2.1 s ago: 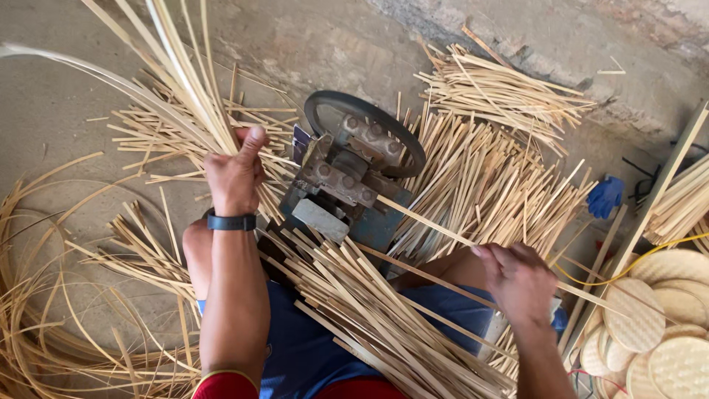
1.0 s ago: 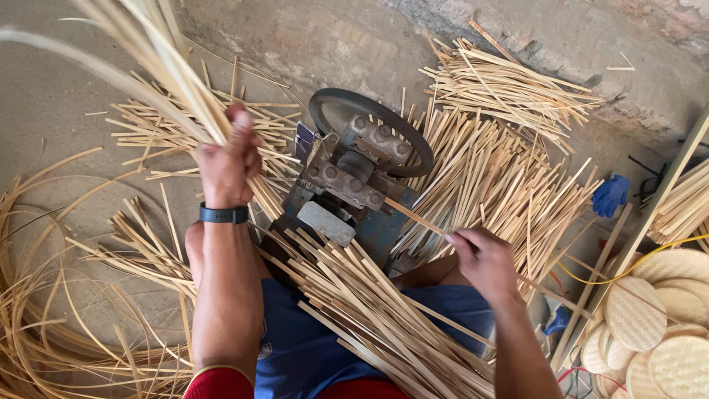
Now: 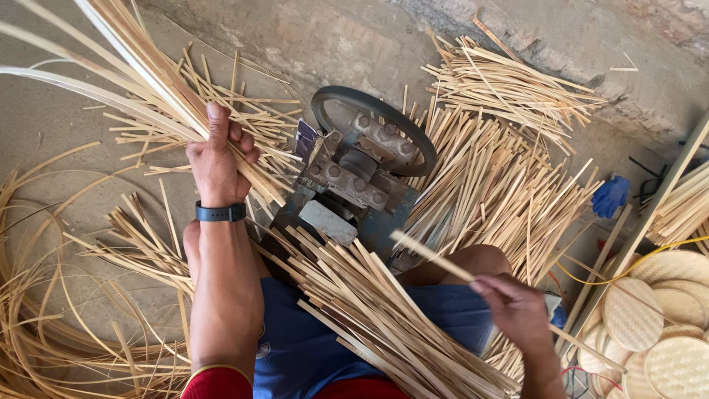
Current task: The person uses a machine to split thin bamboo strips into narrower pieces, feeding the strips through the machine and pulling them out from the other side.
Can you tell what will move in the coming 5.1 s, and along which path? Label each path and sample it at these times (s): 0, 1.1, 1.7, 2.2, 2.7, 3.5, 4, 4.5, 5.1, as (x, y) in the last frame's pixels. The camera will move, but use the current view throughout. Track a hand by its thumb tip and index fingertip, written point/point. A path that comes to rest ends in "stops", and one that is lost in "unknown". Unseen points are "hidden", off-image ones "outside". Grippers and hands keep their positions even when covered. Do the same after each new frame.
bundle of thin split bamboo strips: (166, 94) (141, 96) (329, 127) (196, 108) (232, 100) (190, 85) (237, 92) (148, 103) (217, 92)
flat bamboo strip: (507, 299) (201, 101) hidden hidden hidden hidden hidden hidden hidden
flat bamboo strip: hidden hidden (536, 226) (503, 259) (231, 83) hidden hidden hidden hidden
flat bamboo strip: hidden hidden hidden hidden hidden (491, 270) (234, 92) hidden hidden
flat bamboo strip: hidden hidden hidden hidden hidden hidden hidden (422, 284) (490, 259)
left hand: (214, 108)/(234, 121) (208, 95)/(220, 107) (368, 210)/(369, 192) (255, 121)/(255, 122) (282, 119)/(290, 126) (238, 115)/(244, 127) (284, 118)/(290, 121) (197, 107)/(219, 115) (277, 122)/(271, 119)
right hand: (476, 284)/(473, 279) (426, 244)/(427, 233) (519, 236)/(515, 226) (490, 261)/(500, 250) (429, 266)/(432, 253) (433, 235)/(433, 228) (418, 267)/(422, 245) (424, 293)/(422, 285) (437, 231)/(431, 222)

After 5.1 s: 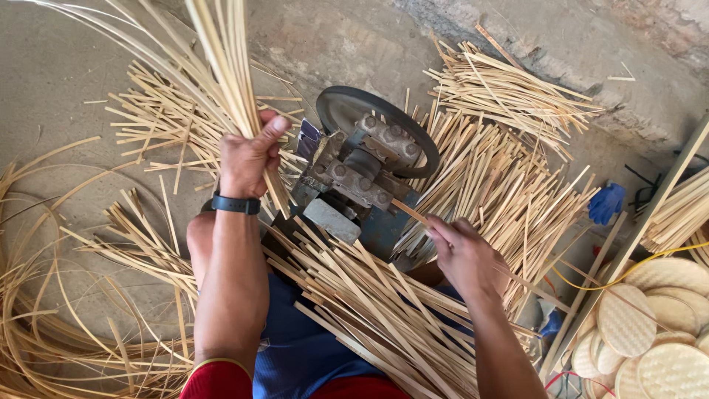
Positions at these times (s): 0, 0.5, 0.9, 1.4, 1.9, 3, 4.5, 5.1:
bundle of thin split bamboo strips: (225, 89) (243, 89) (183, 92) (241, 83) (231, 88) (242, 97) (243, 85) (195, 82)
flat bamboo strip: (487, 262) (234, 83) hidden hidden hidden hidden hidden hidden
flat bamboo strip: hidden hidden (445, 269) (393, 201) (238, 88) hidden hidden hidden
flat bamboo strip: hidden hidden hidden hidden (444, 306) (332, 163) hidden hidden
flat bamboo strip: hidden hidden hidden hidden hidden hidden (408, 293) (445, 277)
left hand: (283, 120)/(276, 117) (288, 110)/(296, 116) (229, 104)/(247, 108) (295, 120)/(288, 113) (275, 107)/(284, 116) (288, 120)/(291, 125) (292, 117)/(292, 116) (241, 105)/(252, 109)
right hand: (436, 233)/(431, 224) (416, 309)/(424, 306) (449, 277)/(442, 271) (433, 230)/(430, 227) (424, 288)/(422, 279) (412, 244)/(420, 231) (406, 278)/(406, 269) (431, 264)/(428, 255)

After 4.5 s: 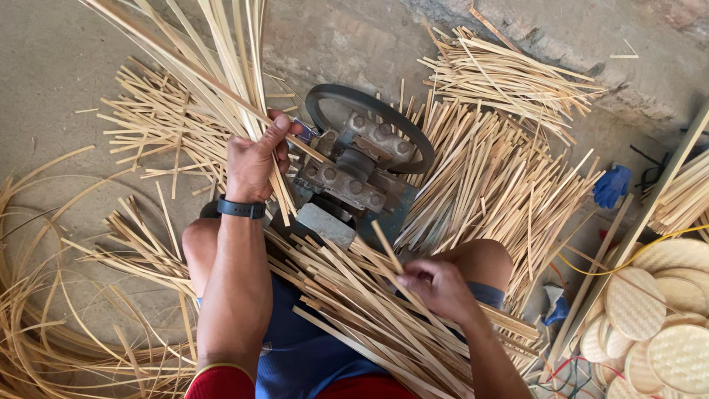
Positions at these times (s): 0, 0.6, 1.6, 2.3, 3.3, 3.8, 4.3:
bundle of thin split bamboo strips: (230, 89) (180, 89) (232, 85) (212, 83) (201, 84) (222, 88) (197, 87)
flat bamboo strip: (412, 288) (448, 272) (204, 89) hidden hidden hidden hidden
flat bamboo strip: hidden hidden (426, 282) (456, 240) hidden hidden hidden
flat bamboo strip: hidden hidden hidden hidden (468, 242) (221, 93) hidden
left hand: (282, 118)/(283, 117) (229, 109)/(241, 112) (280, 113)/(282, 112) (271, 120)/(262, 117) (257, 113)/(253, 116) (269, 110)/(272, 114) (251, 110)/(254, 123)
right hand: (409, 274)/(409, 264) (433, 259)/(429, 250) (408, 267)/(412, 258) (414, 215)/(409, 212) (437, 231)/(440, 222) (419, 275)/(415, 270) (447, 229)/(445, 229)

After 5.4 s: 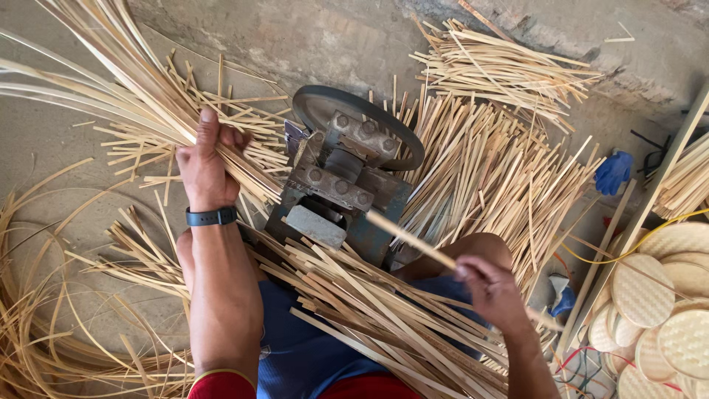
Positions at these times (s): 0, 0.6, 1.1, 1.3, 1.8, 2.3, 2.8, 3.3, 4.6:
bundle of thin split bamboo strips: (153, 100) (212, 100) (163, 95) (130, 101) (161, 103) (187, 96) (209, 98) (199, 95) (56, 71)
flat bamboo strip: (463, 269) (319, 168) (185, 109) hidden hidden hidden hidden hidden hidden
flat bamboo strip: hidden hidden hidden hidden (411, 267) (496, 256) (292, 151) (188, 95) hidden
flat bamboo strip: hidden hidden hidden hidden hidden hidden hidden (477, 262) (447, 238)
left hand: (208, 111)/(221, 123) (270, 125)/(265, 121) (220, 109)/(229, 116) (184, 110)/(196, 120) (221, 119)/(213, 103) (248, 127)/(238, 118) (266, 128)/(261, 116) (246, 112)/(257, 116) (115, 74)/(125, 82)
right hand: (457, 270)/(451, 266) (421, 252)/(427, 239) (424, 289)/(423, 276) (425, 292)/(425, 285) (448, 281)/(443, 271) (516, 268)/(515, 263) (435, 261)/(438, 249) (465, 259)/(462, 254) (409, 223)/(411, 214)

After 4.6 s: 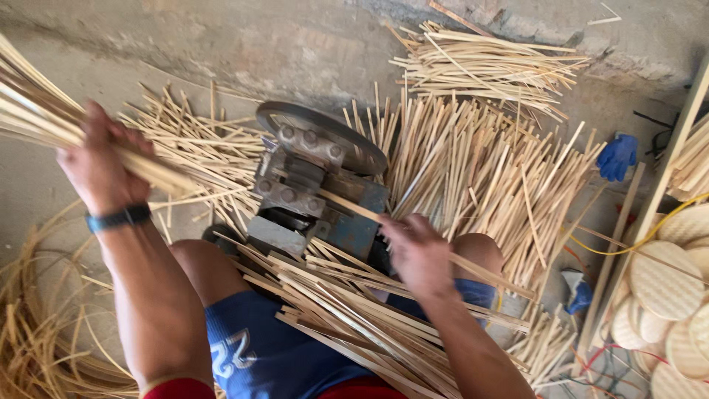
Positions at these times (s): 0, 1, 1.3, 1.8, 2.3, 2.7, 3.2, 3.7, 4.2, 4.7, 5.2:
bundle of thin split bamboo strips: (44, 111) (164, 111) (183, 112) (144, 111) (176, 114) (179, 113) (154, 114) (185, 117) (80, 137) (166, 122) (190, 120)
flat bamboo strip: hidden (452, 251) (306, 185) (162, 126) hidden hidden hidden hidden hidden hidden hidden
flat bamboo strip: hidden hidden hidden (433, 284) (373, 210) (173, 125) hidden hidden hidden hidden hidden
flat bamboo strip: hidden hidden hidden hidden hidden (416, 296) (454, 248) (170, 127) hidden hidden hidden
flat bamboo strip: hidden hidden hidden hidden hidden hidden hidden hidden (413, 288) (474, 258) (242, 155)
left hand: (98, 108)/(108, 115) (226, 146)/(218, 140) (240, 144)/(238, 137) (195, 131)/(204, 134) (239, 144)/(231, 135) (233, 140)/(233, 134) (213, 139)/(215, 139) (236, 143)/(236, 136) (137, 135)/(157, 143) (224, 145)/(217, 131) (241, 143)/(242, 136)
right hand: (388, 231)/(388, 221) (421, 240)/(421, 235) (408, 247)/(413, 232) (429, 282)/(425, 281) (409, 233)/(411, 221) (411, 300)/(411, 295) (420, 235)/(419, 231) (391, 320)/(390, 302) (423, 291)/(419, 282) (469, 260)/(470, 251) (419, 291)/(419, 280)

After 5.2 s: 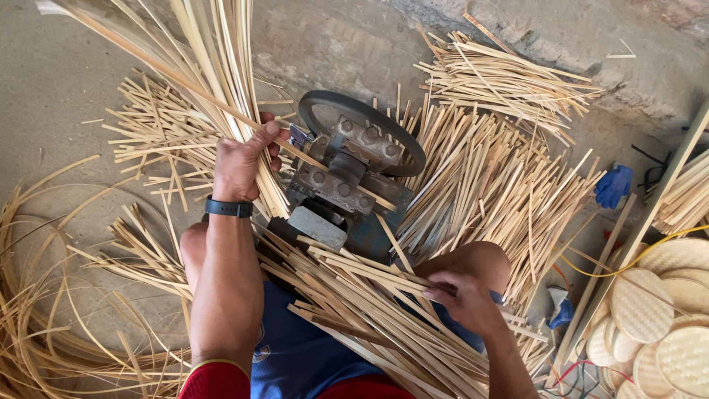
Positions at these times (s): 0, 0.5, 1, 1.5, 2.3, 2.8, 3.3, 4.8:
bundle of thin split bamboo strips: (224, 94) (166, 96) (218, 92) (221, 88) (213, 89) (235, 90) (200, 88) (190, 88)
flat bamboo strip: hidden (465, 280) (467, 249) (210, 97) hidden hidden hidden hidden
flat bamboo strip: hidden hidden hidden (442, 290) (349, 184) hidden hidden hidden
flat bamboo strip: hidden hidden hidden hidden hidden (438, 301) (484, 274) hidden
left hand: (274, 125)/(273, 117) (214, 108)/(224, 117) (274, 127)/(264, 115) (265, 118)/(267, 117) (262, 123)/(260, 117) (272, 142)/(263, 135) (253, 125)/(246, 126) (244, 115)/(245, 114)
right hand: (429, 288)/(429, 278) (485, 291)/(486, 280) (479, 262)/(479, 252) (453, 297)/(451, 289) (449, 263)/(454, 249) (445, 308)/(446, 301) (492, 288)/(491, 278) (457, 247)/(459, 241)

